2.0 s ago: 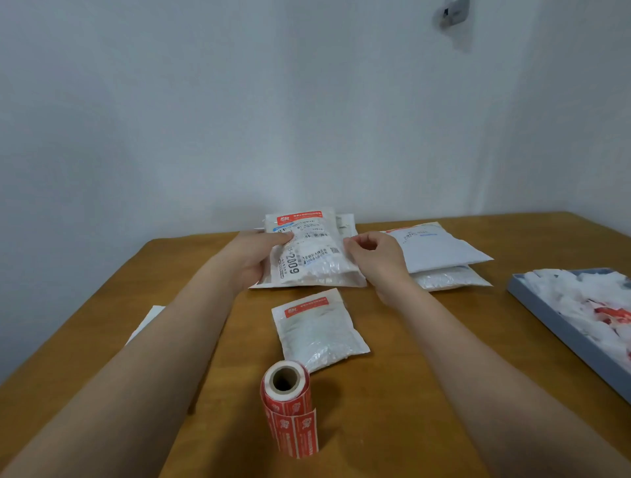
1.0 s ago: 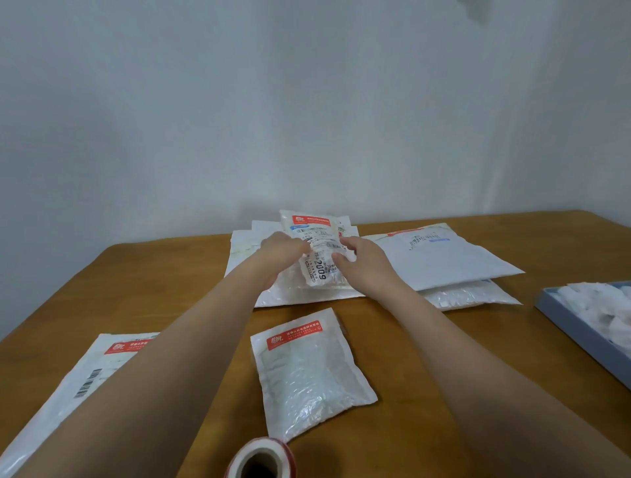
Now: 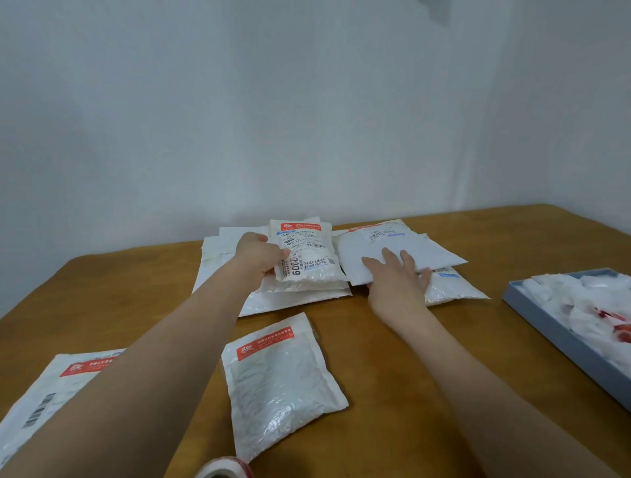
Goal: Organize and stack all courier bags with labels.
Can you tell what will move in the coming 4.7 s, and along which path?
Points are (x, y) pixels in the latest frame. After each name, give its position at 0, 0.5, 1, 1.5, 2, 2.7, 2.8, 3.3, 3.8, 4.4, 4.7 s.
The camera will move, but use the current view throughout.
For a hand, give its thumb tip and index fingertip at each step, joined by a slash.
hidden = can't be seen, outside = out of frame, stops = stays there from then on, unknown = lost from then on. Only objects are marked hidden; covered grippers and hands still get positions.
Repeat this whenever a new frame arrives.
small courier bag printed 2009: (305, 252) (319, 252) (315, 248) stops
small plain white bag with red label: (280, 384) (280, 384) (280, 384) (277, 376) (212, 323) (223, 265) (221, 266) (194, 269) (223, 267) stops
long white bag with barcode and yellow sticker: (54, 404) (54, 404) (54, 404) (54, 404) (54, 404) (54, 404) (54, 404) (54, 404) (54, 404) (54, 404) (61, 454)
left hand: (288, 253)/(267, 240) (288, 246)/(289, 243) (249, 286)/(245, 278) (236, 365)/(230, 358) (217, 283)/(230, 298) (208, 273)/(196, 270) (213, 287)/(207, 283) (177, 279)/(156, 271) (202, 260)/(184, 264) (133, 322)/(112, 311) (124, 398)/(52, 389)
right hand: (380, 284)/(365, 252) (372, 289)/(362, 254) (317, 315)/(318, 290) (303, 383)/(314, 337) (215, 337)/(217, 321) (257, 278)/(248, 272) (249, 275)/(248, 264) (258, 304)/(263, 286) (256, 305)/(260, 286) (226, 318)/(223, 308) (209, 341)/(208, 323)

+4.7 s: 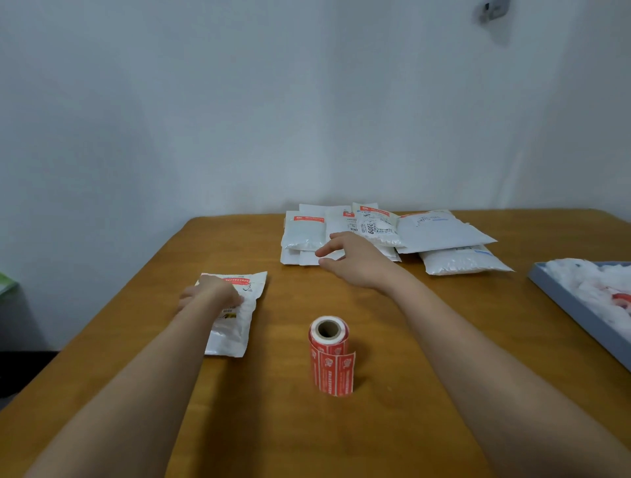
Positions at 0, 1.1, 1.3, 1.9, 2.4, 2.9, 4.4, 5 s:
long white bag with barcode and yellow sticker: (231, 313) (358, 214) (408, 214) (470, 216) (436, 215) (432, 220) (425, 223) (425, 223)
roll of red labels: (331, 355) (331, 355) (331, 355) (331, 355) (331, 355) (331, 355) (337, 350) (389, 335)
left hand: (247, 302)/(204, 291) (288, 192)/(289, 182) (340, 199)/(340, 193) (427, 254)/(427, 241) (410, 231)/(400, 222) (400, 224)/(390, 217) (330, 382)/(336, 343) (395, 367)/(396, 336)
right hand: (319, 259)/(314, 253) (398, 242)/(408, 241) (437, 257)/(443, 249) (500, 252)/(494, 238) (466, 231)/(455, 223) (467, 238)/(464, 219) (357, 362)/(359, 321) (391, 360)/(401, 313)

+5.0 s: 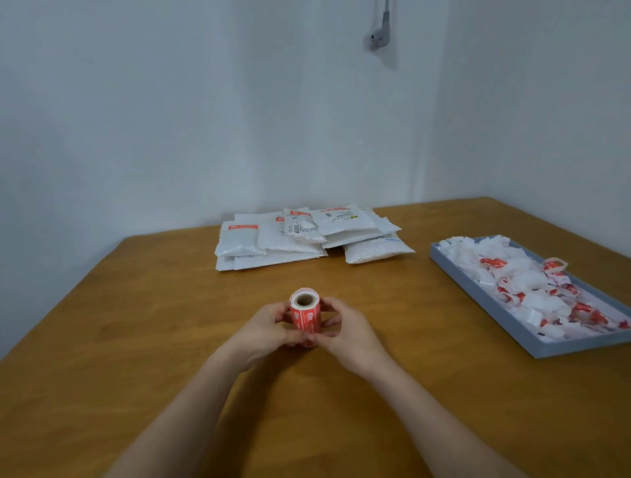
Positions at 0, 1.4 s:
roll of red labels: (306, 315) (412, 256)
left hand: (310, 341)/(312, 316) (348, 276)/(360, 263)
right hand: (306, 335)/(315, 295) (403, 262)/(421, 247)

